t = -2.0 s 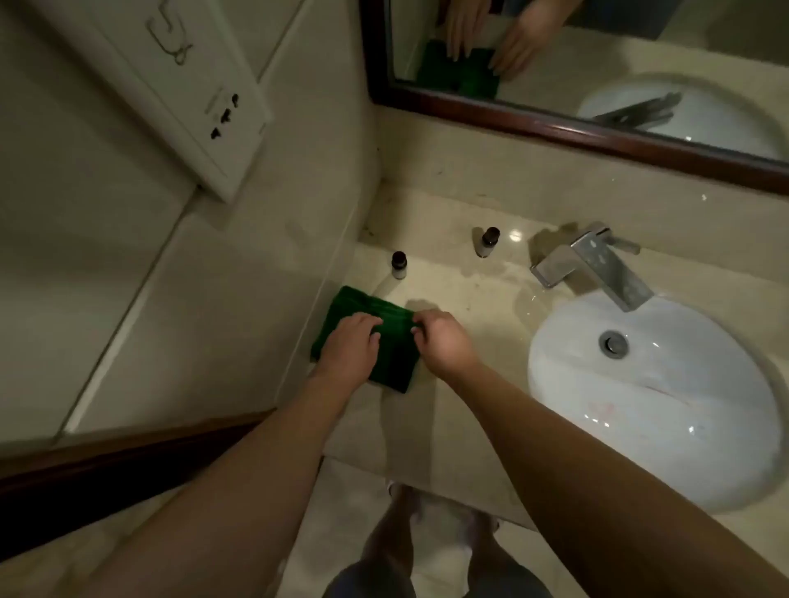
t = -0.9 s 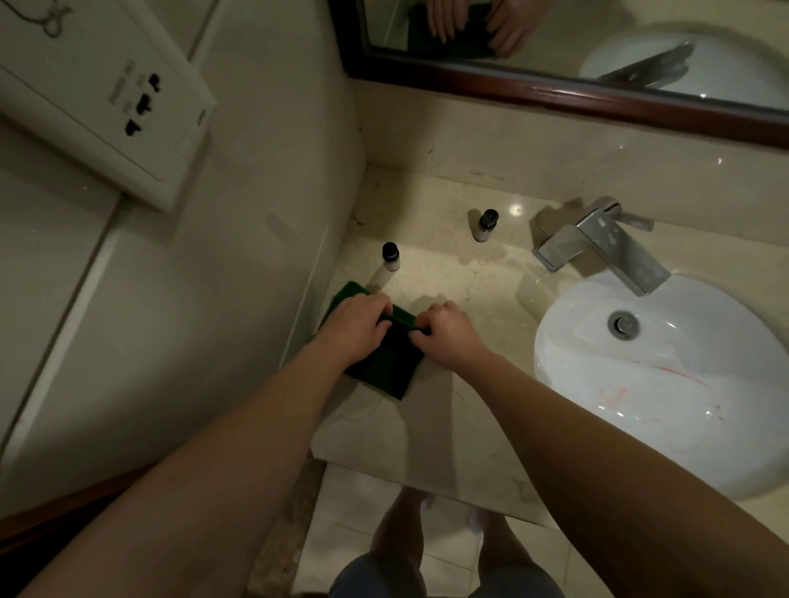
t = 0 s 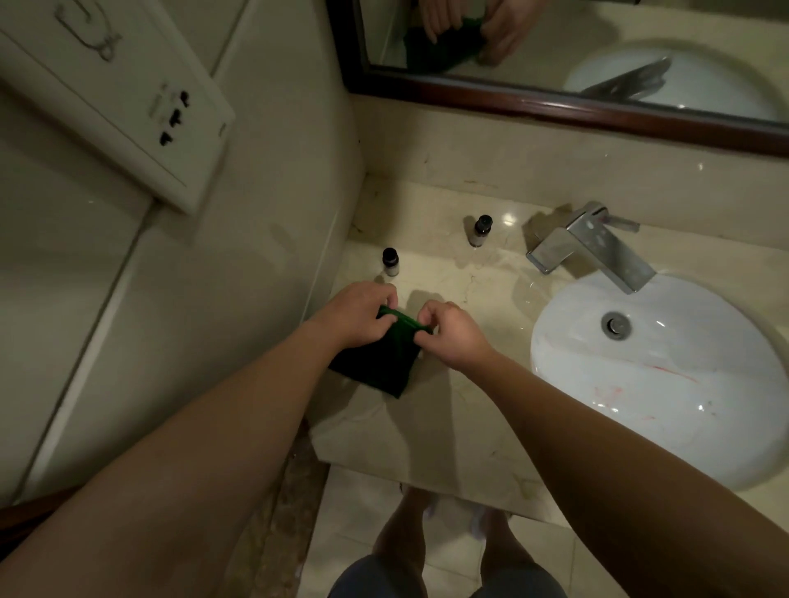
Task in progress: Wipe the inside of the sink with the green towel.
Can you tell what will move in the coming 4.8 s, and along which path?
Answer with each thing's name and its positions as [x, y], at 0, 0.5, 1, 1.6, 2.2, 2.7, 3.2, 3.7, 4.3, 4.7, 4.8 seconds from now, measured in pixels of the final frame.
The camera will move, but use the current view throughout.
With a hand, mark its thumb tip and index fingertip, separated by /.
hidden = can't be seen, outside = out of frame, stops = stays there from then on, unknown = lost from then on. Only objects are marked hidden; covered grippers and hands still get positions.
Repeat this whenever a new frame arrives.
green towel: [380, 346] [484, 331] [647, 392] [654, 385] [593, 415] [577, 379] [577, 369] [596, 411] [623, 387] [636, 414] [646, 431]
left hand: [394, 318]/[392, 311] [466, 290]/[462, 290] [609, 347]/[603, 351] [625, 363]/[620, 361] [583, 416]/[572, 410] [561, 384]/[559, 353] [560, 373]/[559, 354] [582, 418]/[578, 404] [605, 404]/[614, 372] [612, 430]/[625, 416] [617, 436]/[629, 430]
right hand: [418, 336]/[423, 331] [519, 345]/[528, 342] [684, 405]/[684, 414] [689, 411]/[683, 412] [602, 435]/[596, 422] [578, 415]/[576, 371] [578, 402]/[574, 368] [607, 432]/[608, 434] [619, 420]/[628, 381] [651, 448]/[643, 431] [667, 456]/[659, 447]

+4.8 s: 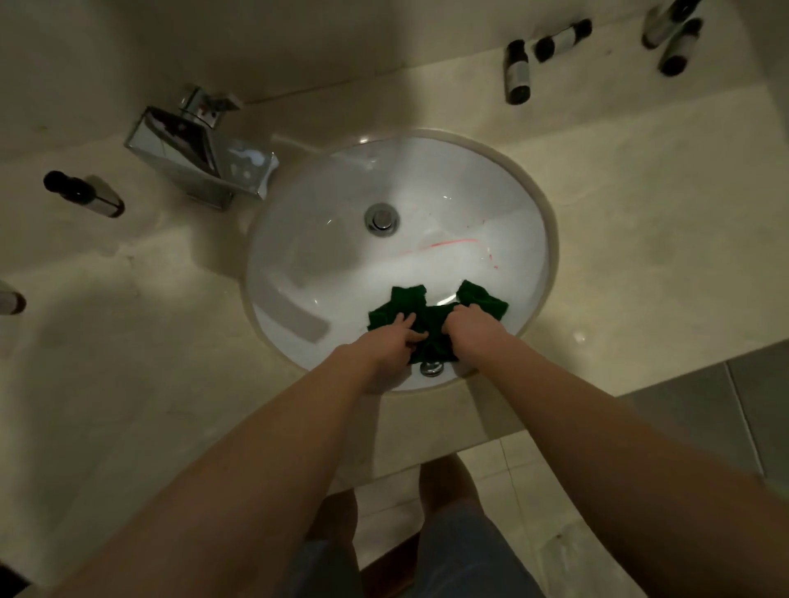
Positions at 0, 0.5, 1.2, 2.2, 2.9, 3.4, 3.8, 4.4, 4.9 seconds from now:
green towel: [436, 323] [475, 305] [490, 266] [464, 214] [407, 286] [356, 249] [354, 231] [404, 271] [439, 216]
left hand: [408, 346]/[425, 329] [458, 329]/[465, 309] [491, 305]/[494, 291] [461, 257]/[460, 225] [393, 317]/[391, 297] [340, 276]/[334, 245] [345, 264]/[336, 232] [393, 299]/[394, 273] [427, 251]/[424, 220]
right hand: [456, 340]/[451, 333] [494, 314]/[492, 302] [504, 287]/[502, 278] [472, 246]/[468, 215] [416, 330]/[407, 290] [359, 284]/[355, 245] [361, 259]/[355, 229] [408, 300]/[408, 267] [438, 254]/[443, 238]

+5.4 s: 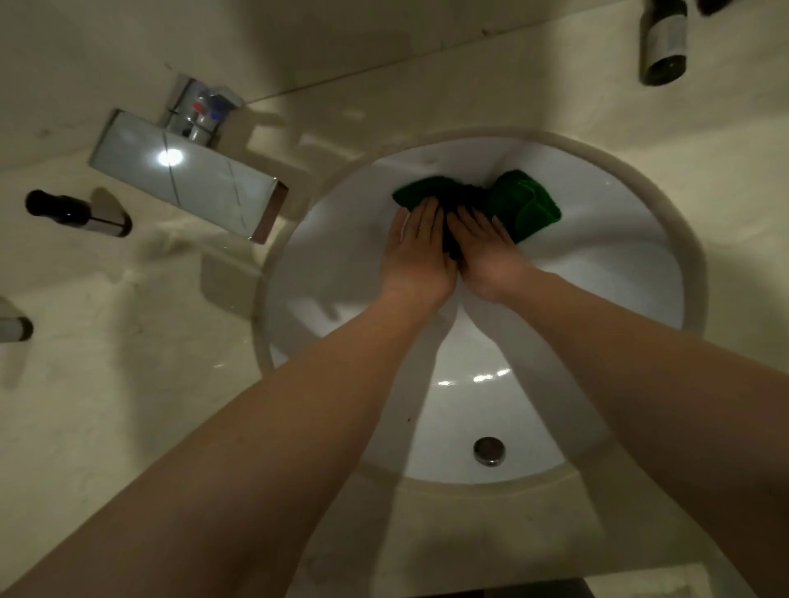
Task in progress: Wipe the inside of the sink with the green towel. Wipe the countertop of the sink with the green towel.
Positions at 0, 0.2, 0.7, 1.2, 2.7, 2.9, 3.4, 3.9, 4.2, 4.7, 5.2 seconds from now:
green towel: [472, 212] [429, 221] [381, 223] [427, 185] [494, 179] [455, 178] [448, 160] [543, 149] [594, 163] [704, 287] [695, 253]
left hand: [446, 246]/[436, 202] [390, 262]/[380, 214] [357, 275]/[335, 215] [404, 218]/[385, 175] [419, 135]/[437, 145] [360, 139]/[389, 149] [396, 159]/[387, 143] [510, 118]/[498, 136] [577, 127]/[558, 145] [706, 287]/[680, 248] [715, 240]/[643, 190]
right hand: [455, 246]/[451, 206] [399, 264]/[396, 217] [375, 240]/[376, 216] [483, 172]/[476, 146] [670, 90]/[567, 132] [619, 55]/[519, 101] [500, 127]/[506, 119] [595, 105]/[593, 98] [617, 156]/[622, 139] [758, 261]/[785, 249] [734, 227]/[736, 199]

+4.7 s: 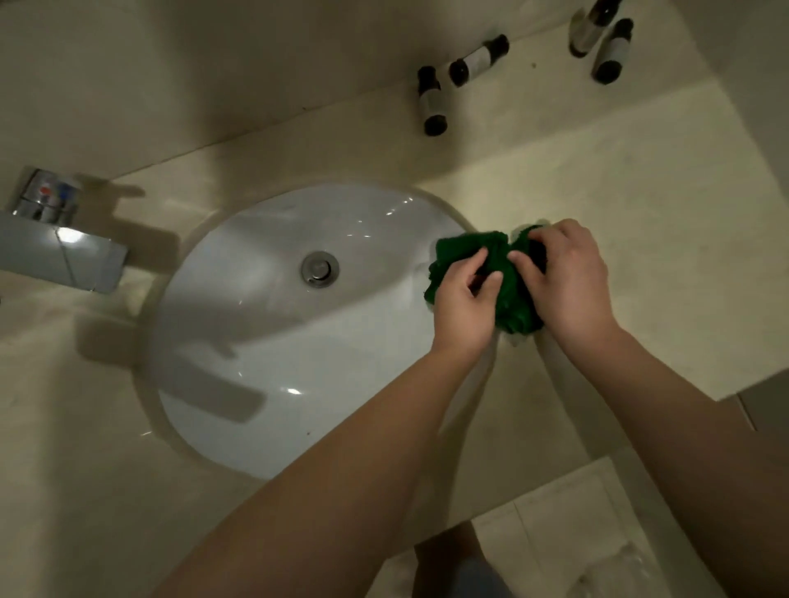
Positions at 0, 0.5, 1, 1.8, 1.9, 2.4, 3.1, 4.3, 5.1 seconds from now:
green towel: [497, 274] [488, 250] [496, 262] [475, 432] [484, 424] [528, 302] [477, 412] [321, 494] [283, 424]
left hand: [496, 274]/[480, 249] [495, 239]/[444, 210] [518, 273]/[478, 235] [450, 451]/[463, 415] [461, 441]/[471, 403] [516, 310]/[490, 273] [466, 458]/[465, 403] [298, 502]/[290, 507] [259, 452]/[243, 434]
right hand: [519, 249]/[535, 238] [504, 228]/[503, 208] [517, 243]/[506, 223] [481, 432]/[476, 402] [489, 420]/[483, 392] [539, 284]/[528, 261] [487, 420]/[473, 391] [316, 494]/[322, 488] [272, 448]/[275, 425]

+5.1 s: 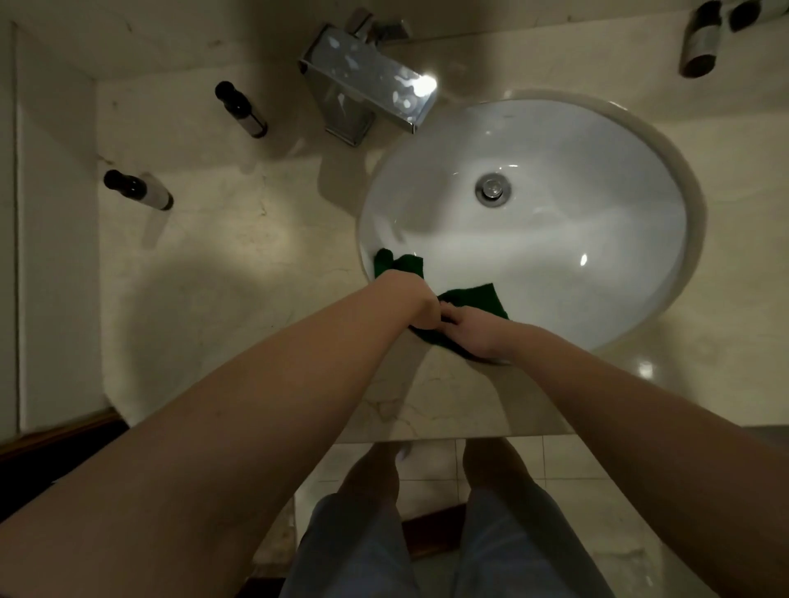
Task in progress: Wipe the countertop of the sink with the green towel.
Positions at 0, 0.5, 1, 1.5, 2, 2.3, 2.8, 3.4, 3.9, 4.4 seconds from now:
green towel: [446, 306] [428, 341] [345, 267] [341, 287] [319, 201] [323, 175] [338, 272] [325, 187] [346, 167] [382, 175]
left hand: [428, 318]/[407, 304] [411, 341]/[403, 338] [350, 297]/[341, 248] [340, 304]/[319, 259] [324, 229]/[306, 186] [326, 200]/[312, 157] [345, 307]/[347, 278] [337, 227]/[341, 195] [355, 198]/[352, 165] [396, 204]/[386, 176]
right hand: [436, 320]/[430, 307] [428, 357]/[424, 348] [369, 299]/[363, 266] [364, 322]/[378, 271] [347, 219]/[376, 166] [353, 200]/[386, 156] [364, 320]/[360, 262] [348, 229]/[368, 169] [380, 191]/[392, 144] [471, 89]/[398, 109]

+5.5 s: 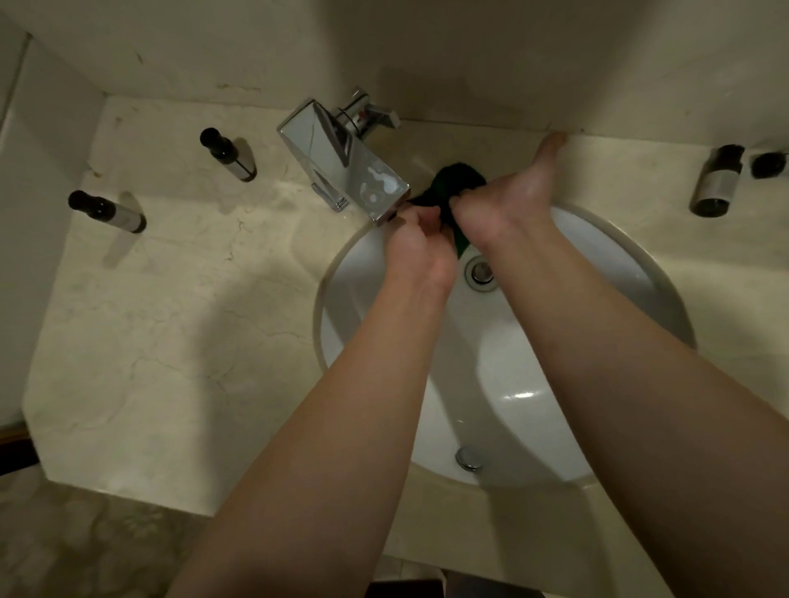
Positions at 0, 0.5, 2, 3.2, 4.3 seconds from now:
green towel: [446, 201] [622, 226] [704, 396] [542, 446] [545, 315]
left hand: [443, 219]/[443, 191] [647, 245]/[631, 207] [701, 394]/[701, 430] [541, 454]/[522, 457] [546, 345]/[544, 307]
right hand: [559, 121]/[482, 158] [675, 231]/[631, 226] [733, 396]/[744, 392] [566, 457]/[570, 450] [571, 355]/[577, 330]

